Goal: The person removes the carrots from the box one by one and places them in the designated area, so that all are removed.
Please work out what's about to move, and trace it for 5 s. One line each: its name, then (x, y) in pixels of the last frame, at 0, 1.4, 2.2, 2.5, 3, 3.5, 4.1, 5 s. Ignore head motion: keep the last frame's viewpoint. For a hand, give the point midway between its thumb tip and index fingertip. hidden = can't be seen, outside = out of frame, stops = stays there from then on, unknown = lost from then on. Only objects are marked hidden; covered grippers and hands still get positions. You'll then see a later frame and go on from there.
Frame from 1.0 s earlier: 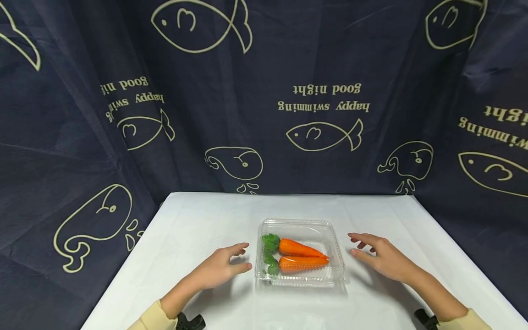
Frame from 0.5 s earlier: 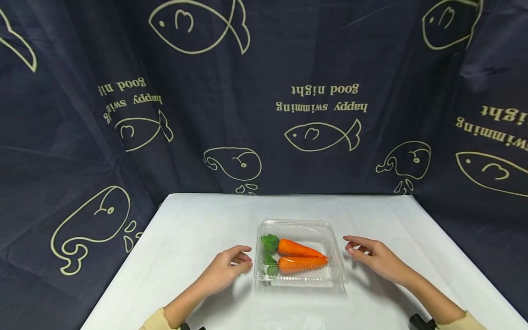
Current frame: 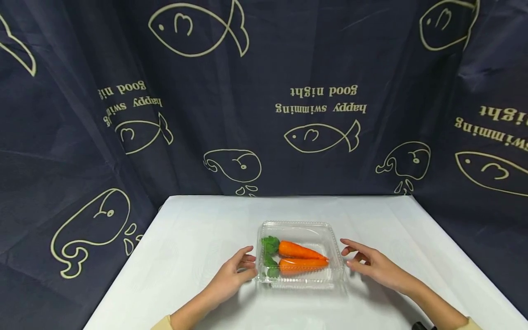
left hand: (256, 258) (262, 267) (265, 267) stops
right hand: (346, 253) (340, 266) stops

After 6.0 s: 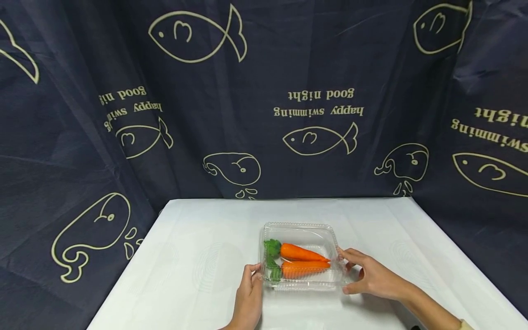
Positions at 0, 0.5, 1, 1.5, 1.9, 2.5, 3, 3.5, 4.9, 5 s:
right hand: (341, 268) (339, 268) (338, 267) (336, 268) (336, 266) (337, 265) (337, 264) (338, 261) (339, 257) (341, 254)

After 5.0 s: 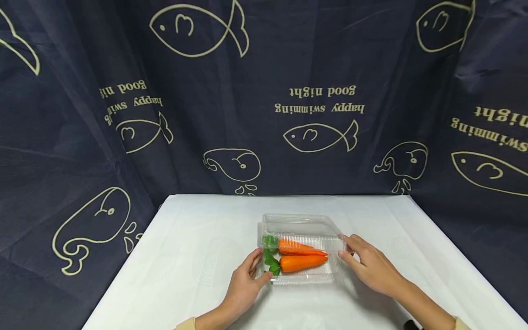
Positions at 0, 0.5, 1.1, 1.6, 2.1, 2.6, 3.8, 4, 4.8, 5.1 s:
clear plastic clamshell box: (300, 249) (300, 247) (299, 242) (299, 239) (299, 237) (298, 236) (298, 237) (297, 238) (298, 242) (298, 243)
right hand: (340, 250) (340, 227) (335, 211) (335, 203) (334, 199) (330, 195) (326, 195) (325, 197) (323, 206) (321, 209)

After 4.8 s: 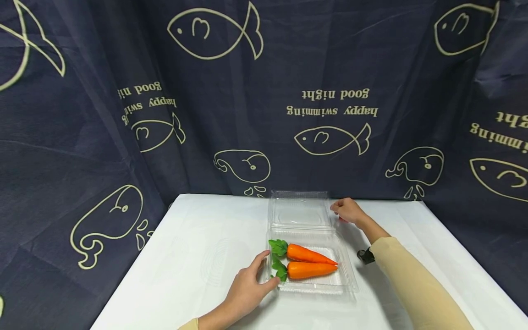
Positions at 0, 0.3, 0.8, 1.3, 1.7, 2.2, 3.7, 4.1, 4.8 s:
right hand: (333, 210) (331, 213) (332, 217) (332, 218) (332, 213) (335, 211) (323, 233) (316, 239) (312, 243)

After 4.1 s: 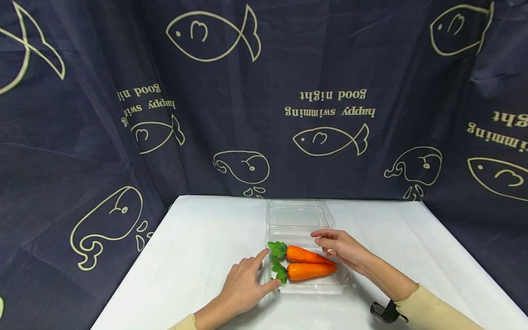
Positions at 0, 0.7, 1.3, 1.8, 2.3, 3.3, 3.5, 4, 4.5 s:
right hand: (314, 239) (311, 243) (311, 252) (311, 257) (308, 259) (305, 262) stops

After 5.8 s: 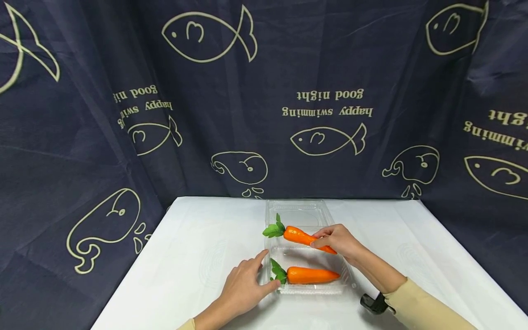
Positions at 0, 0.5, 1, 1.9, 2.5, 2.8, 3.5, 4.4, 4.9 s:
orange carrot with green leaves: (301, 237) (308, 228) (323, 217) (350, 209) (366, 206) (371, 206) (382, 210) (388, 216) (391, 220)
right hand: (313, 245) (319, 236) (335, 225) (360, 218) (373, 215) (379, 214) (394, 220) (403, 227) (405, 232)

